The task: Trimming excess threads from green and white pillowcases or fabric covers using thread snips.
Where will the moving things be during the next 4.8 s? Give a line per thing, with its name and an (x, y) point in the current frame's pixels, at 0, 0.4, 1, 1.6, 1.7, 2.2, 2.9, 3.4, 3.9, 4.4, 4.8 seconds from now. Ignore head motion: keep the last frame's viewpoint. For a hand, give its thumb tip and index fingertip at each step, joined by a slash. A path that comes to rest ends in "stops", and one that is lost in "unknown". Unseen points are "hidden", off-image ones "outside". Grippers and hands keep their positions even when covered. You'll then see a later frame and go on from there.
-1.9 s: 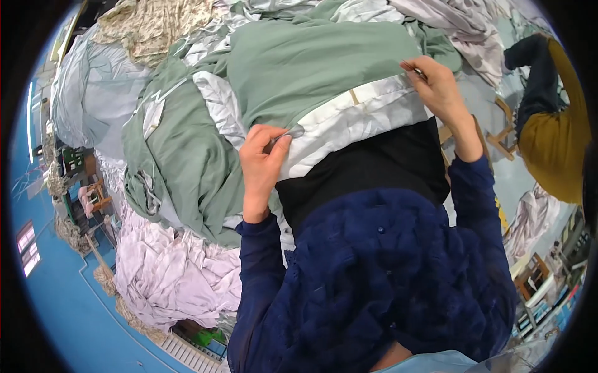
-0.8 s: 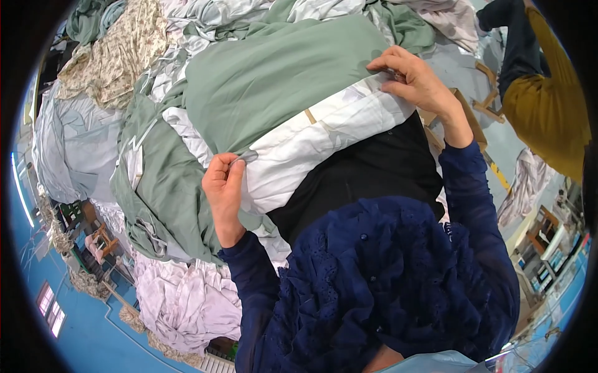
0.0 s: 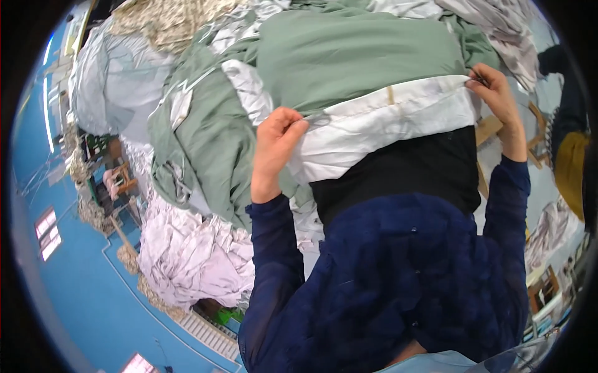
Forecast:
green and white fabric cover: (364, 79) (367, 76) (365, 77) (368, 87) (371, 89) (371, 85) (393, 82) (399, 92) (362, 80) (354, 72) (350, 66)
black thread snips: (480, 81) (489, 71) (498, 70) (515, 73) (514, 78) (519, 86) (540, 128) (560, 109) (556, 77) (546, 74) hidden
left hand: (302, 124)/(299, 122) (306, 129)/(305, 127) (290, 142)/(292, 142) (323, 192)/(325, 188) (333, 196)/(335, 191) (338, 168)/(333, 153) (370, 150)/(368, 145) (363, 140)/(363, 131) (237, 173)/(236, 155) (234, 152)/(226, 144) (218, 151)/(212, 140)
right hand: (469, 86)/(473, 83) (479, 75)/(482, 75) (487, 72)/(487, 69) (506, 70)/(506, 67) (505, 74)/(505, 70) (508, 81)/(509, 78) (533, 126)/(535, 119) (547, 103)/(550, 101) (548, 66)/(549, 63) (537, 67)/(537, 64) (549, 61)/(548, 59)

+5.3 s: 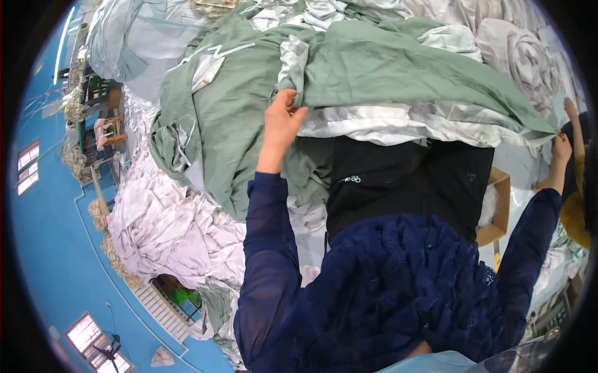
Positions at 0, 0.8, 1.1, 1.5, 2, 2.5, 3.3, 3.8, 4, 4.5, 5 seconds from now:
green and white fabric cover: (402, 82) (407, 93) (418, 118) (412, 109) (405, 104) (389, 92) (398, 92) (404, 98) (404, 101) (404, 99) (396, 98)
black thread snips: hidden hidden hidden hidden hidden (367, 109) (450, 151) (433, 161) (435, 149) (435, 147) (437, 142)
left hand: (305, 111)/(296, 99) (235, 148)/(234, 154) (249, 157)/(232, 166) (281, 114)/(274, 120) (281, 115)/(275, 123) (287, 122)/(282, 127) (334, 153)/(330, 133) (318, 130)/(312, 117) (351, 145)/(347, 132) (354, 140)/(349, 139) (237, 148)/(233, 153)
right hand: (556, 130)/(555, 131) (558, 157)/(558, 151) (565, 184)/(566, 180) (539, 150)/(538, 145) (464, 129)/(460, 123) (364, 121)/(361, 97) (448, 142)/(437, 126) (437, 163)/(421, 150) (435, 153)/(423, 140) (431, 152)/(421, 138) (431, 146)/(423, 133)

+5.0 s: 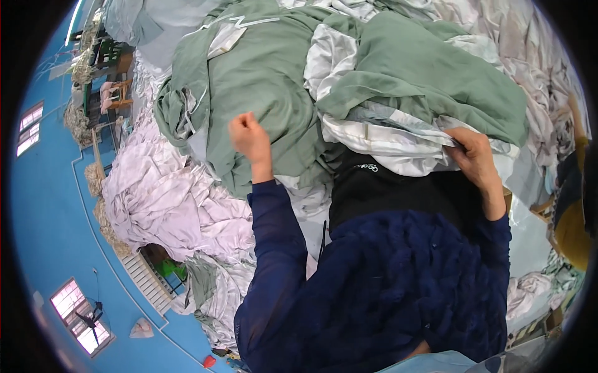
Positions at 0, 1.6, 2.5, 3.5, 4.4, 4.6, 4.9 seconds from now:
green and white fabric cover: (425, 93) (441, 88) (435, 93) (442, 102) stops
black thread snips: (458, 145) (537, 161) (524, 163) (435, 160) (431, 168) (431, 167) (446, 169)
left hand: (252, 115)/(248, 119) (374, 119)/(377, 94) (408, 120)/(409, 135) (415, 150)/(421, 145) (409, 143)/(418, 153) (411, 143)/(420, 155) (415, 167)/(418, 156)
right hand: (451, 148)/(446, 133) (529, 150)/(530, 142) (518, 151)/(521, 145) (426, 158)/(434, 155) (419, 164)/(429, 157) (421, 162)/(430, 159) (432, 160)/(439, 163)

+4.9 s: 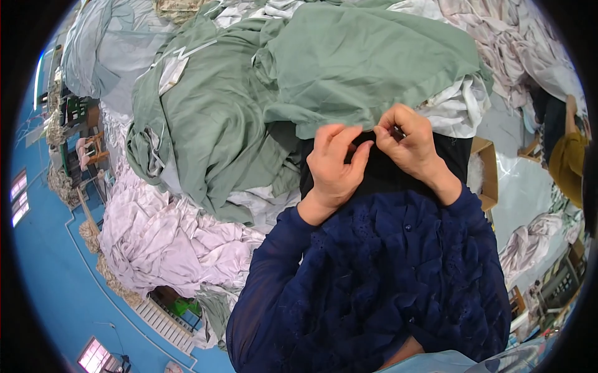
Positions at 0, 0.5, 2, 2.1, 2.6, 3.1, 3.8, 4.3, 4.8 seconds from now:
green and white fabric cover: (372, 69) (374, 68) (376, 69) (374, 70) (367, 54) (366, 45) (360, 44) (365, 41) (364, 41)
black thread snips: (397, 132) (399, 122) (383, 130) (386, 129) (391, 76) (382, 52) (383, 45) (368, 62) (375, 59)
left hand: (364, 141)/(364, 129) (360, 128)/(362, 119) (366, 130)/(368, 123) (362, 128)/(363, 121) (332, 100)/(332, 103) (324, 70)/(328, 76) (334, 63)/(331, 67) (333, 60)/(337, 65) (333, 57)/(338, 62)
right hand: (379, 128)/(387, 128) (387, 121)/(391, 113) (391, 134)/(390, 126) (396, 129)/(396, 117) (384, 81)/(385, 71) (366, 53)/(373, 52) (367, 47)/(375, 47) (351, 71)/(356, 64) (358, 68)/(364, 74)

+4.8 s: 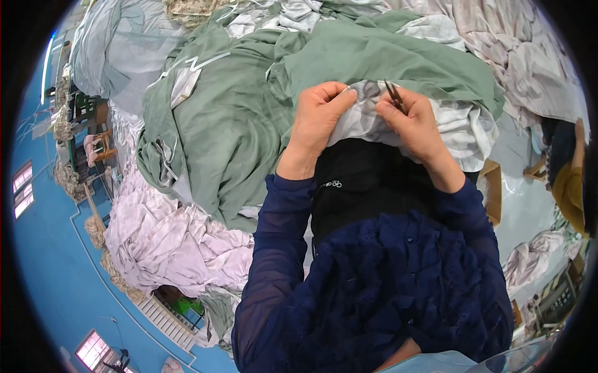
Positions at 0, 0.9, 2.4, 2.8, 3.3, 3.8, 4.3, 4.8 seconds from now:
green and white fabric cover: (385, 76) (382, 77) (378, 81) (380, 80) (380, 78) (405, 91) (424, 96) (418, 101)
black thread snips: (395, 97) (381, 111) (363, 120) (405, 107) (459, 94) (507, 208) (512, 242) hidden
left hand: (353, 92)/(358, 96) (354, 96)/(359, 99) (342, 102)/(350, 94) (342, 103)/(350, 94) (341, 102)/(349, 94) (341, 102)/(346, 92) (326, 102)/(327, 97) (333, 107)/(333, 104)
right hand: (378, 106)/(383, 111) (361, 114)/(370, 107) (354, 124)/(360, 119) (387, 105)/(394, 111) (447, 98)/(448, 110) (567, 203)/(565, 211) (508, 234)/(504, 234) (472, 200)/(484, 191)

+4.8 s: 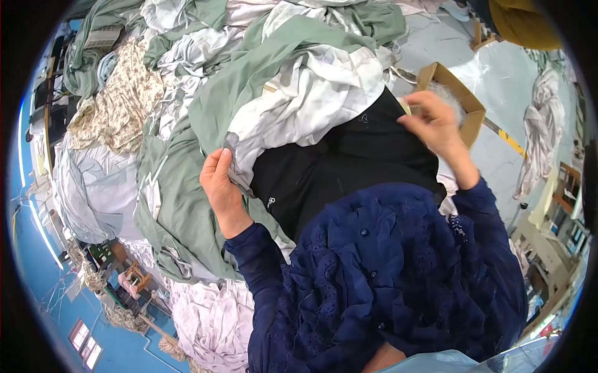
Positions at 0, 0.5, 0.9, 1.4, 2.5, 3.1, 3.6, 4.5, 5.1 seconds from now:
green and white fabric cover: (285, 89) (277, 87) (273, 86) (263, 102) (277, 80) (280, 80) (281, 84) (272, 101) (246, 118)
black thread snips: hidden hidden hidden (365, 50) (339, 61) (362, 59) (384, 52) (388, 44) hidden
left hand: (225, 152)/(225, 149) (228, 154)/(228, 152) (222, 156)/(223, 153) (178, 200)/(181, 197) (298, 85)/(293, 89) (294, 90)/(293, 96) (266, 114)/(265, 114) (230, 172)/(225, 160) (216, 191)/(224, 188)
right hand: (410, 118)/(412, 100) (402, 103)/(405, 100) (443, 83)/(442, 73) (350, 70)/(352, 64) (336, 63)/(330, 58) (349, 61)/(345, 57) (368, 54)/(365, 49) (372, 46)/(369, 41) (284, 123)/(267, 116)

